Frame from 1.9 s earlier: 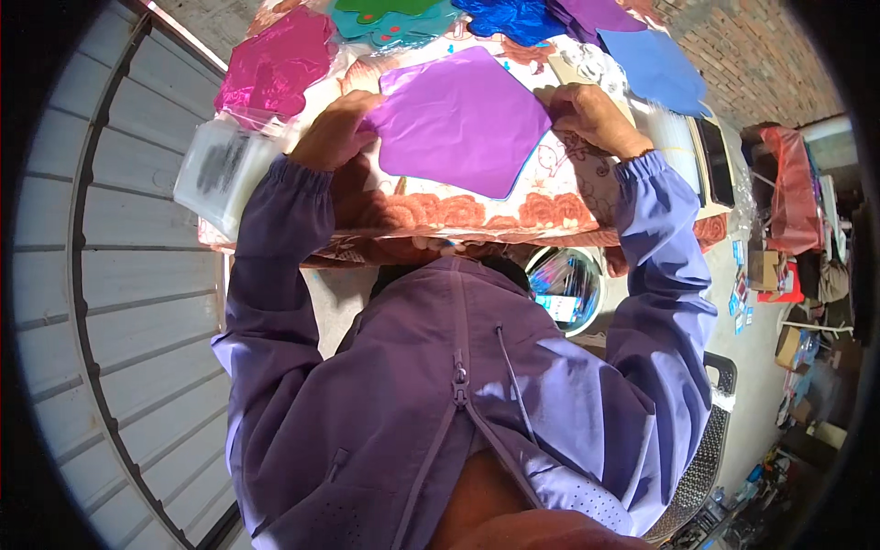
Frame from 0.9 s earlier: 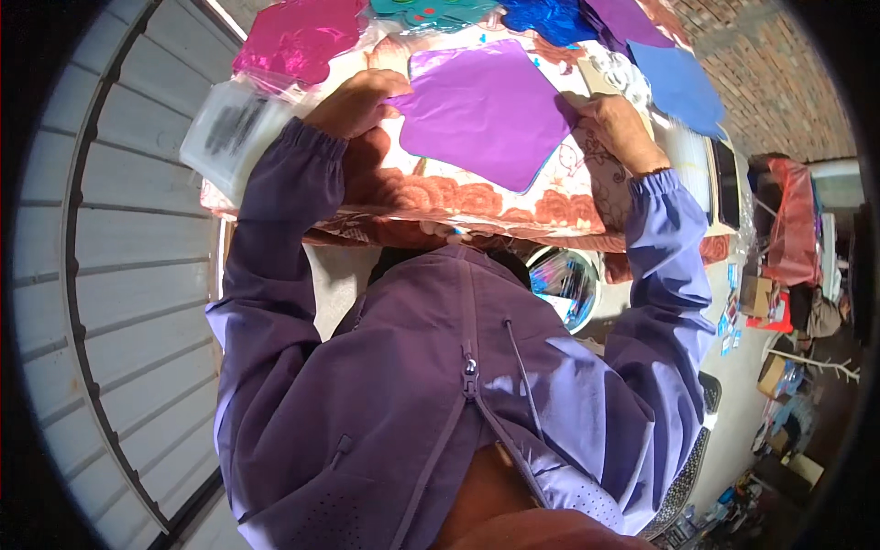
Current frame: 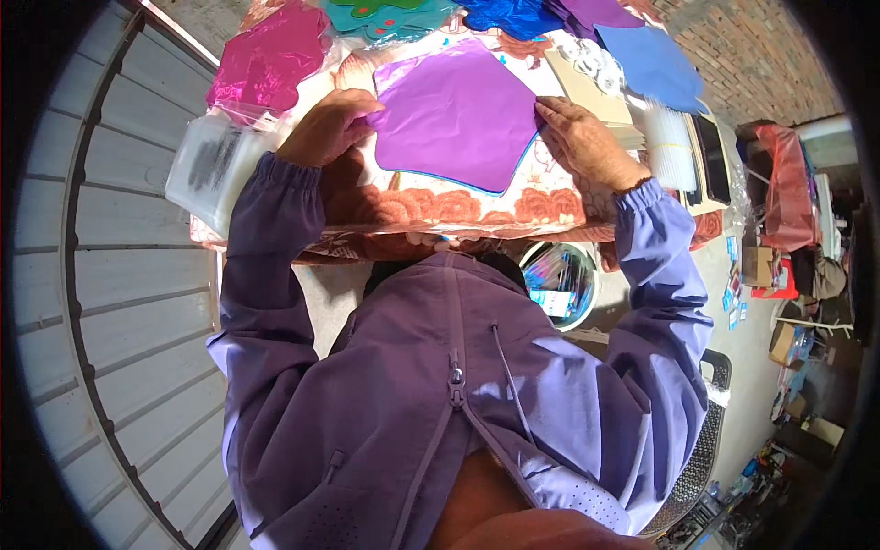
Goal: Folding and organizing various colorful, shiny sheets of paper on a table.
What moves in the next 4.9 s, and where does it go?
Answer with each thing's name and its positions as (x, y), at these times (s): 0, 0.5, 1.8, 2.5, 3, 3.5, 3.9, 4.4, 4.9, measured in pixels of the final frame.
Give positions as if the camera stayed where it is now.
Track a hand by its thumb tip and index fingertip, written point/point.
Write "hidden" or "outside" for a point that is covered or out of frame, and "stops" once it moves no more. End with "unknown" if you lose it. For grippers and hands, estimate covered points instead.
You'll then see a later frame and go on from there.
stack of purple and pink foil sheets: (455, 117) (460, 116) (461, 110) (458, 108) (453, 96) stops
left hand: (369, 128)/(379, 110) (367, 126)/(378, 107) (403, 118)/(424, 99) (403, 118)/(424, 99) (396, 130)/(403, 107) (405, 130)/(398, 119) (407, 129)/(397, 124) (402, 124)/(389, 115) (400, 121)/(384, 115)
right hand: (550, 125)/(534, 98) (559, 122)/(545, 107) (530, 150)/(506, 126) (532, 134)/(511, 108) (516, 124)/(538, 133) (515, 118)/(534, 131) (518, 125)/(534, 135) (512, 118)/(531, 118) (517, 128)/(535, 137)

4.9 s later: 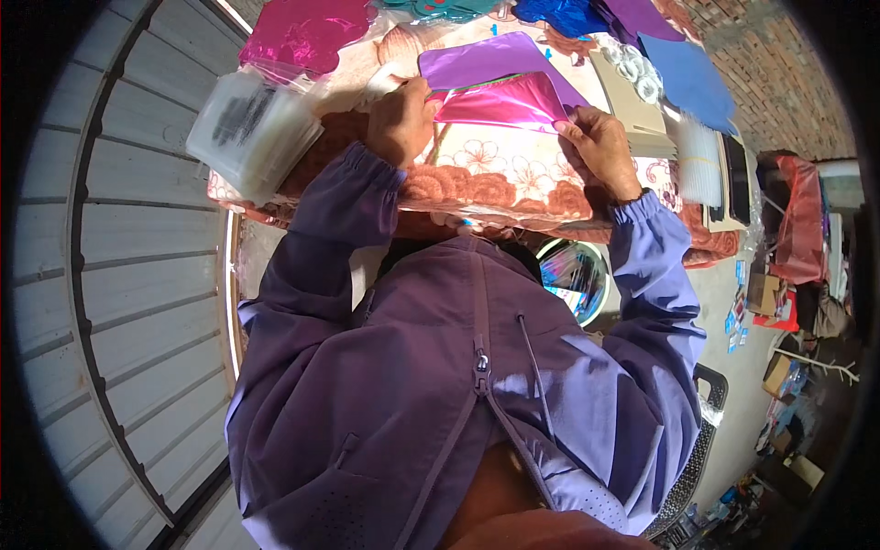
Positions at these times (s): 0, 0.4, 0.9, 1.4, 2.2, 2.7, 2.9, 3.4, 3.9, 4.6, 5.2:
stack of purple and pink foil sheets: (495, 82) (495, 84) (487, 81) (498, 84) (508, 89) (527, 89) (527, 91) (527, 91) (552, 98) (543, 110) (511, 105)
left hand: (439, 103)/(424, 95) (438, 104)/(423, 93) (548, 151)/(556, 98) (498, 141)/(492, 86) (491, 135)/(490, 84) (522, 129)/(524, 80) stops
right hand: (552, 124)/(568, 136) (551, 119)/(571, 121) (555, 118)/(574, 123) (556, 115)/(575, 110) (502, 146)/(528, 83) (566, 134)/(563, 83) (595, 130)/(581, 88) (595, 121)/(582, 84) (564, 69)/(568, 45) (553, 89)/(550, 82) (560, 115)/(549, 104)

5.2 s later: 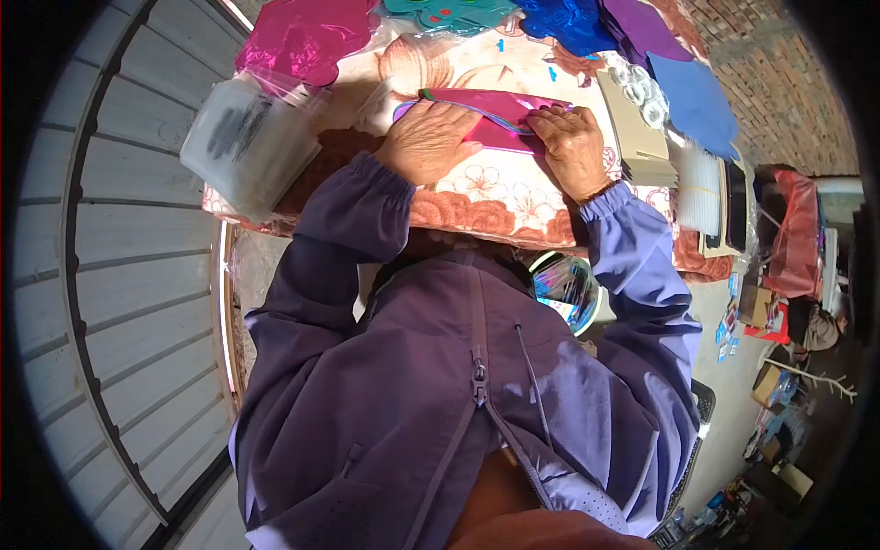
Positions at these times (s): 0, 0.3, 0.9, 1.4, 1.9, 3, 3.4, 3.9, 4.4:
stack of purple and pink foil sheets: (495, 120) (487, 119) (510, 117) (511, 119) (502, 118) (489, 118) (478, 116) (497, 114) (495, 144)
left hand: (475, 151)/(471, 115) (444, 144)/(444, 105) (515, 135)/(508, 76) (507, 124)/(511, 83) (493, 121)/(506, 88) (459, 108)/(464, 76) (439, 104)/(438, 67) (495, 152)/(509, 116) (449, 151)/(482, 136)
right hand: (543, 129)/(532, 118) (540, 134)/(530, 119) (533, 138)/(529, 122) (529, 144)/(524, 125) (493, 136)/(503, 95) (519, 109)/(534, 75) (515, 108)/(530, 73) (524, 107)/(531, 78) (548, 155)/(543, 145)

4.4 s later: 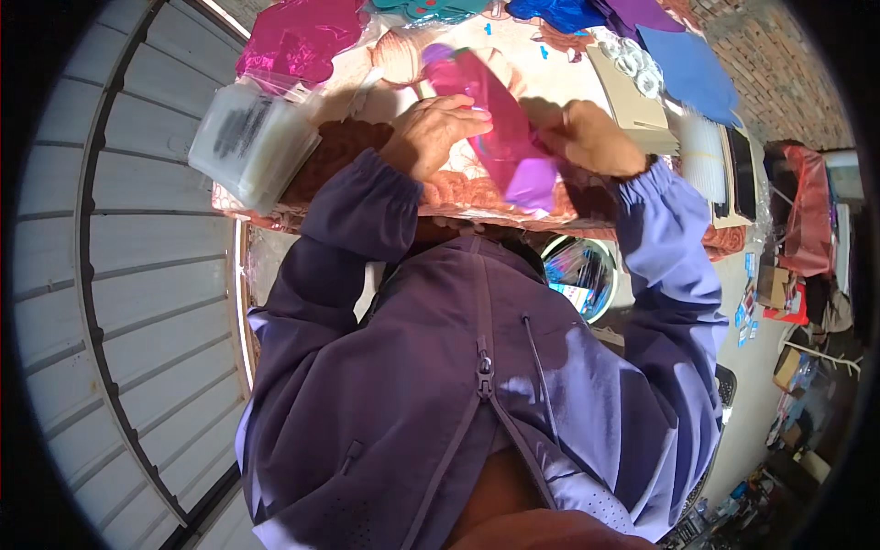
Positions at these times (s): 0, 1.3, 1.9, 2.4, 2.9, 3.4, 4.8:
stack of purple and pink foil sheets: (498, 126) (493, 129) (490, 101) (488, 108) (489, 128) (485, 111) (485, 85)
left hand: (452, 137)/(484, 119) (449, 142)/(480, 125) (468, 125)/(473, 117) (468, 132)/(465, 127) (457, 146)/(468, 138) (461, 142)/(463, 133) (476, 118)/(470, 88)
right hand: (552, 135)/(546, 126) (526, 135)/(509, 116) (512, 121)/(511, 115) (508, 122)/(510, 123) (514, 129)/(511, 124) (513, 124)/(508, 123) (512, 113)/(520, 123)

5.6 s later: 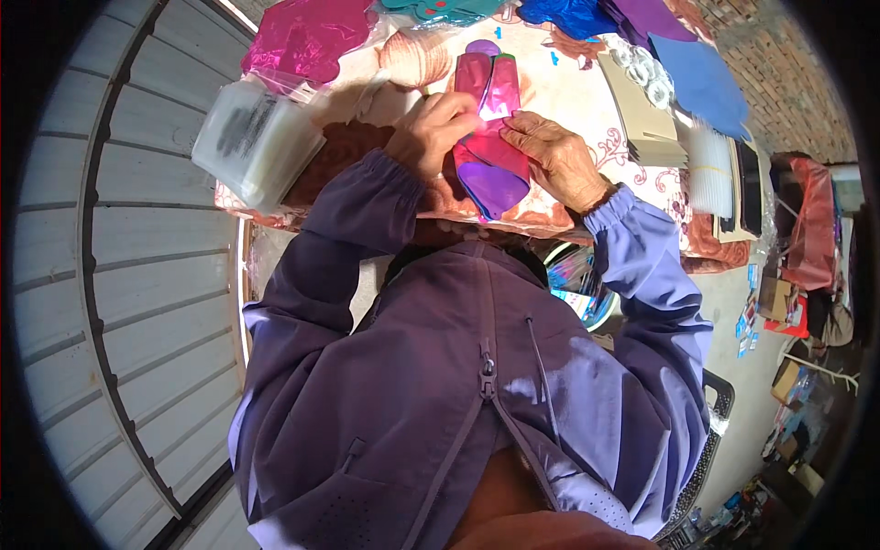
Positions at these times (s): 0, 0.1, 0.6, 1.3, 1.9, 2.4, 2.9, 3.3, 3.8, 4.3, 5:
stack of purple and pink foil sheets: (491, 132) (492, 133) (492, 135) (493, 137) (493, 138) (493, 140) (492, 103) (493, 89) (496, 89) (507, 51) (500, 51)
left hand: (468, 170)/(487, 114) (469, 179)/(490, 100) (468, 138)/(490, 89) (469, 170)/(502, 109) (473, 161)/(498, 118) (465, 154)/(494, 120) (469, 139)/(473, 130) (480, 118)/(456, 112) (483, 87)/(460, 69) (500, 33)/(501, 29) (499, 37)/(494, 28)
right hand: (528, 152)/(505, 132) (529, 153)/(503, 131) (518, 144)/(506, 99) (515, 136)/(517, 78) (512, 142)/(502, 90) (533, 154)/(510, 131) (527, 134)/(527, 131) (517, 119)/(531, 113) (512, 120)/(532, 92) (521, 50)/(513, 52) (519, 60)/(526, 46)

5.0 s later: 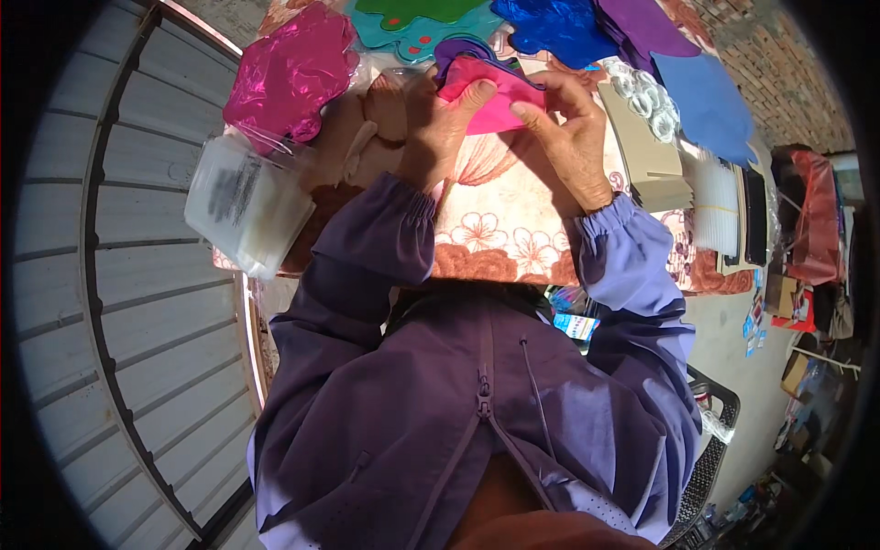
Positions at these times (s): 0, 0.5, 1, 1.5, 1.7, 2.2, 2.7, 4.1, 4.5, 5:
stack of purple and pink foil sheets: (492, 96) (482, 141) (495, 147) (501, 118) (496, 135) (503, 140) (504, 147) (517, 153) (503, 185) (516, 204)
left hand: (490, 81)/(485, 69) (459, 106)/(460, 98) (465, 103)/(480, 99) (493, 144)/(492, 136) (479, 112)/(491, 107) (494, 128)/(492, 108) (509, 141)/(512, 128) (513, 124)/(514, 114) (495, 132)/(483, 108) (526, 178)/(537, 131)
right hand: (513, 105)/(521, 87) (511, 174)/(511, 167) (514, 181)/(515, 187) (521, 168)/(522, 183) (518, 176)/(523, 184) (547, 155)/(563, 131) (554, 148)/(552, 141) (554, 139)/(548, 139) (525, 155)/(531, 164) (536, 161)/(532, 162)

